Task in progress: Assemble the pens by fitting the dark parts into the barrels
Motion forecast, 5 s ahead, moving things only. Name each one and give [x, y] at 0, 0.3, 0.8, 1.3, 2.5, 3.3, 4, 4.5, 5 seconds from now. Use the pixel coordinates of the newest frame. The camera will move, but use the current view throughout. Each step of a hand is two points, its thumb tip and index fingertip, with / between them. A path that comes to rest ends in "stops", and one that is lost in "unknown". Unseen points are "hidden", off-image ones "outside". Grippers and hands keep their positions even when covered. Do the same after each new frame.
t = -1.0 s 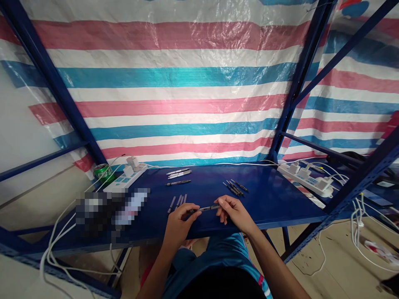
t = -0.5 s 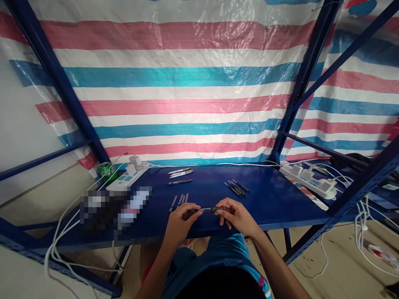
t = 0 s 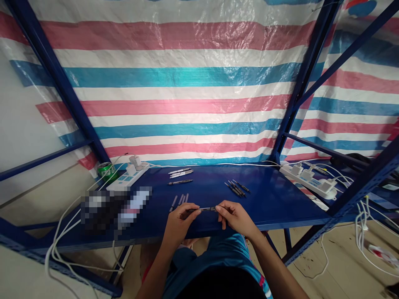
pen with clear barrel and dark grip: [207, 208] [207, 207] [196, 194] [182, 177] stops
translucent pen barrel: [173, 203] [173, 203] [173, 203] [173, 203] [192, 203] [206, 214] [206, 214] [205, 204] [205, 203]
dark pen part with refill: [233, 189] [233, 189] [233, 189] [233, 189] [233, 191] [228, 211] [228, 211] [220, 204] [218, 202]
left hand: [199, 211]/[200, 209] [194, 207]/[193, 198] [186, 194]/[184, 192] [175, 179]/[175, 178] [187, 206]/[192, 205] [199, 216]/[206, 214] [201, 216]/[207, 215] [203, 205]/[204, 202] [203, 206]/[203, 203]
right hand: [218, 208]/[219, 217] [215, 214]/[215, 214] [222, 202]/[219, 196] [224, 201]/[219, 199] [238, 193]/[236, 193] [233, 211]/[230, 211] [231, 210]/[229, 211] [224, 200]/[221, 201] [221, 202]/[218, 202]

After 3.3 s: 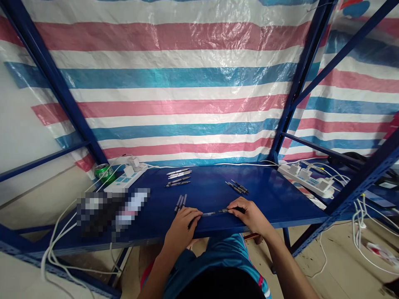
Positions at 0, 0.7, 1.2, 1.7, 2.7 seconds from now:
translucent pen barrel: [203, 215] [204, 215] [202, 205] [203, 204] [205, 210]
dark pen part with refill: [226, 211] [225, 211] [218, 205] [216, 203] [223, 207]
left hand: [197, 216]/[204, 215] [199, 216]/[205, 215] [201, 206]/[202, 203] [200, 207]/[201, 204] [207, 213]/[206, 210]
right hand: [230, 211]/[228, 211] [229, 211]/[227, 211] [221, 200]/[219, 201] [219, 202]/[216, 203] [218, 211]/[217, 208]

